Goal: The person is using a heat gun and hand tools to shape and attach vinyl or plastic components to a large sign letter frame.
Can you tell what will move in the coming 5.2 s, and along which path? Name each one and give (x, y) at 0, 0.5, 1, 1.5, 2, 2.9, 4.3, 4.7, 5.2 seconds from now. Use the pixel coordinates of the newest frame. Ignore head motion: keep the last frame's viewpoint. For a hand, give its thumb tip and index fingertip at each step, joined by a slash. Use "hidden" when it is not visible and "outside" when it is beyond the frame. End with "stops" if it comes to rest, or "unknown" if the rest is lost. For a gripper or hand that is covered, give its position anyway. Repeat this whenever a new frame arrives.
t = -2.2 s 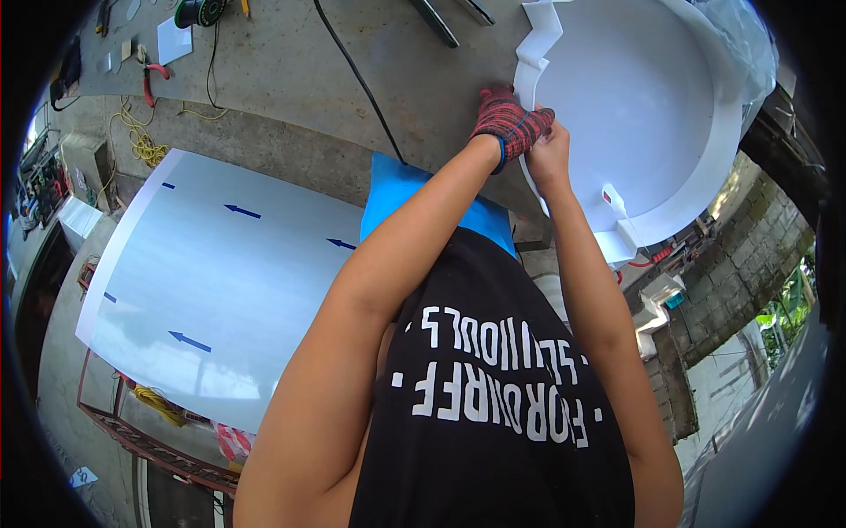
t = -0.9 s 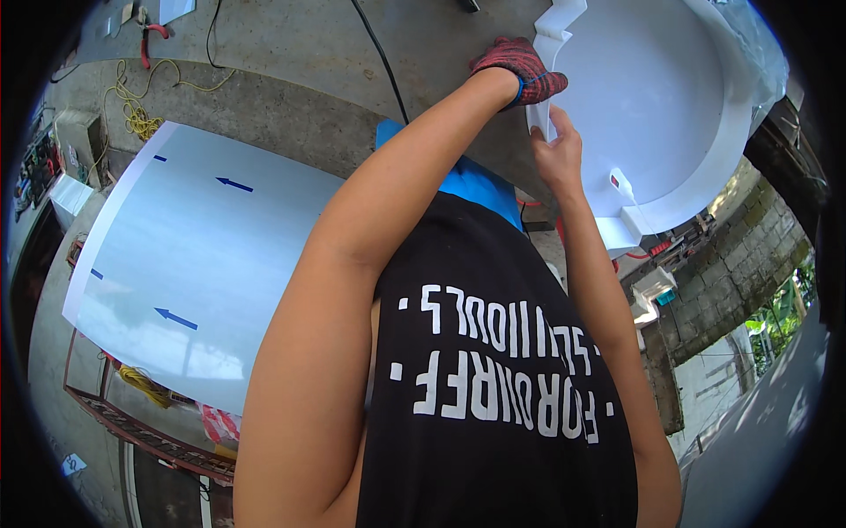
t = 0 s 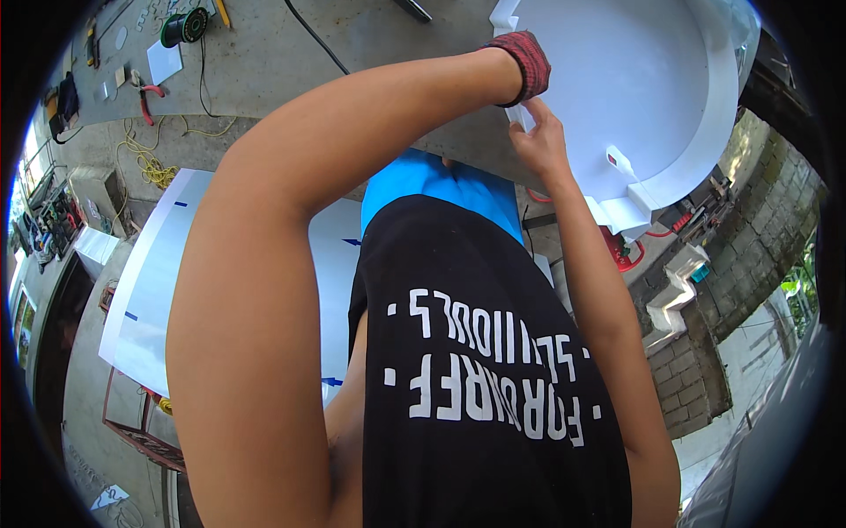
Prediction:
short white plastic side strip: (517, 108) (511, 104) (509, 72) (508, 71) (508, 72) (507, 77) (509, 86) (480, 78) (492, 76)
left hand: (494, 85)/(504, 80) (497, 78)/(511, 74) (461, 103)/(488, 75) (472, 96)/(491, 71) (489, 72)/(490, 60) (491, 79)/(486, 53) (489, 86)/(487, 63) (442, 70)/(438, 64) (481, 72)/(480, 64)
right hand: (514, 127)/(514, 102) (513, 125)/(513, 97) (511, 108)/(510, 85) (509, 100)/(508, 80) (510, 103)/(513, 79) (507, 103)/(511, 83) (511, 107)/(523, 93) (563, 106)/(562, 94) (532, 106)/(527, 98)

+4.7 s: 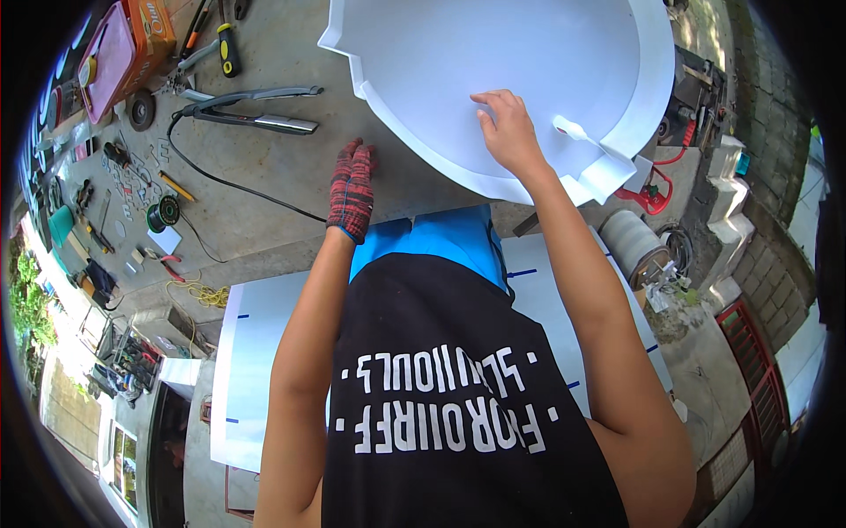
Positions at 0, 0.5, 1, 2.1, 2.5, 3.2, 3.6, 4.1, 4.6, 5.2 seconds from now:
short white plastic side strip: (399, 129) (405, 123) (422, 116) (415, 115) (405, 117) (400, 123) (393, 112) (397, 109) stops
left hand: (361, 147)/(360, 137) (392, 129)/(393, 116) (399, 128)/(402, 109) (443, 135)/(414, 118) (450, 154)/(406, 125) (433, 149)/(399, 121) (411, 122)/(379, 95) (408, 116)/(380, 95) stops
right hand: (482, 111)/(477, 98) (442, 139)/(444, 125) (444, 119)/(461, 105) (442, 130)/(453, 108) (436, 133)/(448, 112) (434, 130)/(440, 110) (389, 87)/(371, 77) (383, 81)/(379, 77) (410, 75)/(384, 78) (407, 67)/(376, 76)

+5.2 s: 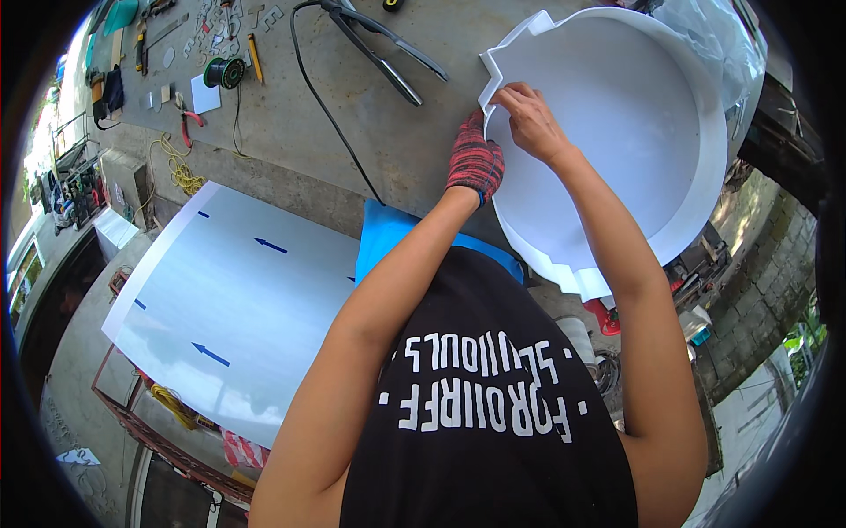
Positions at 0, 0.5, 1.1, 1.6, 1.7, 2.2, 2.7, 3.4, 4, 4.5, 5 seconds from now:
short white plastic side strip: (488, 132) (483, 131) (473, 134) (473, 145) (469, 141) (482, 150) (493, 141) (495, 158) (496, 151) (499, 149) (490, 180)
left hand: (491, 142)/(481, 113) (487, 146)/(477, 113) (484, 144)/(478, 115) (471, 136)/(462, 118) (460, 130)/(458, 120) (465, 131)/(469, 121) (500, 156)/(486, 125) (472, 156)/(480, 134) (485, 154)/(478, 135) (487, 155)/(480, 138) (327, 185)/(327, 180)
right hand: (516, 111)/(491, 101) (502, 111)/(491, 101) (489, 108)/(489, 98) (469, 187)/(486, 162) (459, 192)/(483, 162) (467, 193)/(490, 163) (495, 181)/(494, 155) (498, 191)/(512, 168) (498, 192)/(509, 171) (497, 192)/(511, 166) (491, 221)/(505, 197)

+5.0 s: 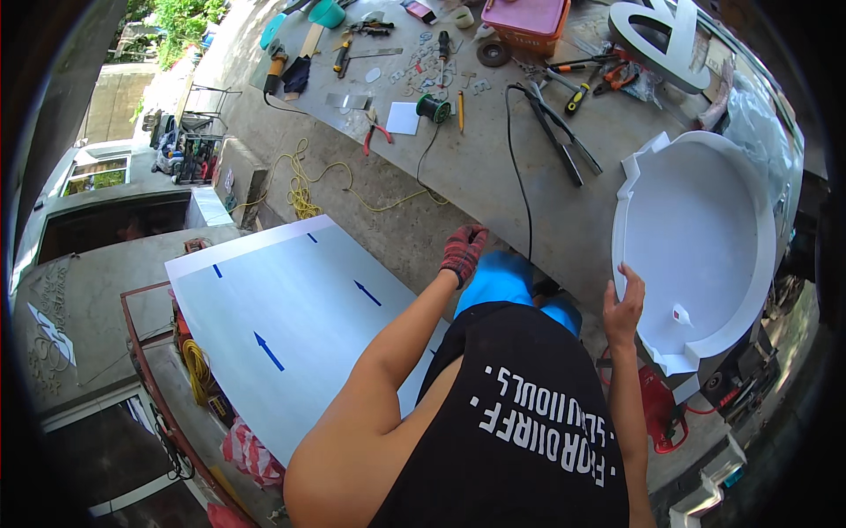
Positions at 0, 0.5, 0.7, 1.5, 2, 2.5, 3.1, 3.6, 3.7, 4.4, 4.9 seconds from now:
yellow and black utility knife: (342, 57) (342, 57) (342, 57) (342, 57) (347, 60) (369, 68) (637, 302) (661, 266) (660, 258) (659, 261) (646, 259)
short white plastic side strip: (619, 251) (620, 240) (620, 240) (620, 240) (620, 240) (620, 240) (620, 240) (613, 225) (607, 220) stops
left hand: (485, 234)/(483, 232) (481, 215)/(482, 209) (454, 180)/(455, 174) (360, 80)/(342, 81) (353, 75)/(340, 75) (369, 95)/(377, 93) (574, 304)/(583, 285) (620, 237)/(604, 235) (611, 237)/(598, 233) (603, 232)/(586, 230) (600, 228)/(585, 227)
right hand: (614, 284)/(628, 264) (561, 302)/(570, 289) (549, 303)/(559, 291) (521, 331)/(526, 330) (483, 296)/(493, 297) (502, 259)/(507, 254) (609, 307)/(608, 296) (641, 277)/(645, 272) (637, 267)/(640, 264) (628, 273)/(627, 265) (618, 275)/(616, 269)

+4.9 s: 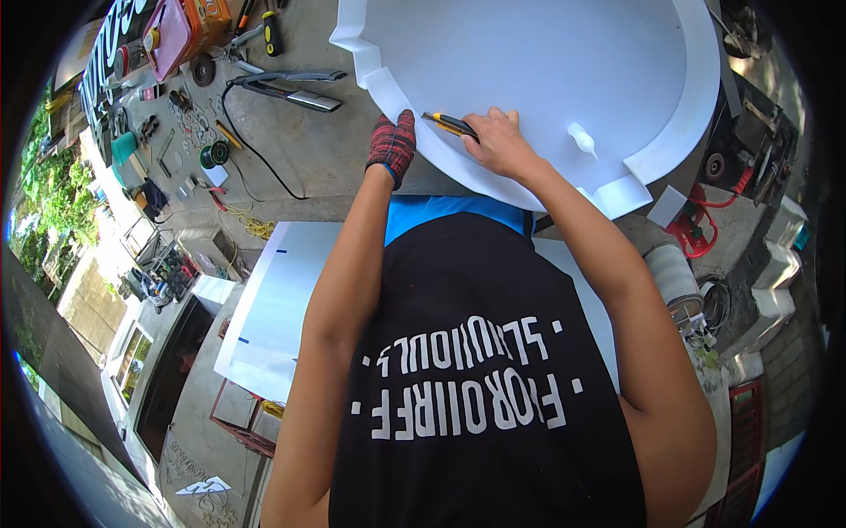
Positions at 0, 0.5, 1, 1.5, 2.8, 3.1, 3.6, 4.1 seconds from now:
yellow and black utility knife: (452, 124) (451, 128) (467, 138) (446, 122) (450, 116) (442, 118) (471, 144) (451, 118)
right hand: (467, 137)/(466, 129) (467, 143)/(468, 136) (483, 156)/(481, 145) (465, 135)/(446, 110) (467, 132)/(446, 106) (464, 133)/(440, 109) (489, 153)/(466, 134) (468, 134)/(447, 106)

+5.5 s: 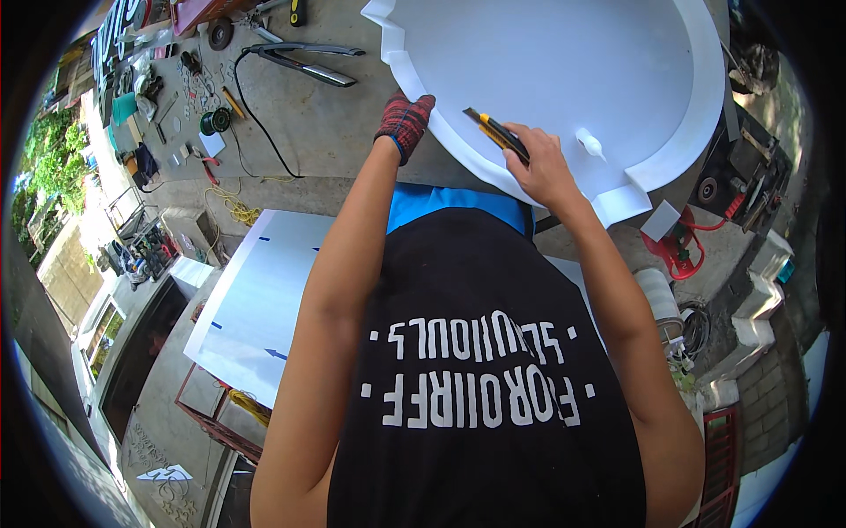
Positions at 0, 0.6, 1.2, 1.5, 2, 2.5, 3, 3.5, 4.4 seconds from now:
yellow and black utility knife: (498, 135) (406, 159) (388, 148) stops
short white plastic side strip: (414, 87) (419, 82) (418, 92) (420, 93) (425, 92) (437, 91) (466, 76) stops
left hand: (432, 95)/(423, 90) (443, 88)/(436, 89) (437, 107)/(420, 96) (434, 111)/(418, 99) (430, 108)/(420, 96) (452, 94)/(428, 78) (453, 106)/(450, 92) (379, 190)/(377, 188) (392, 232)/(395, 230)
right hand: (511, 151)/(506, 126) (403, 188)/(403, 173) (469, 95)/(446, 70) (468, 98)/(447, 72) (471, 95)/(453, 70) (542, 155)/(534, 135) (473, 222)/(474, 213) (517, 222)/(522, 214) (509, 89)/(526, 73)

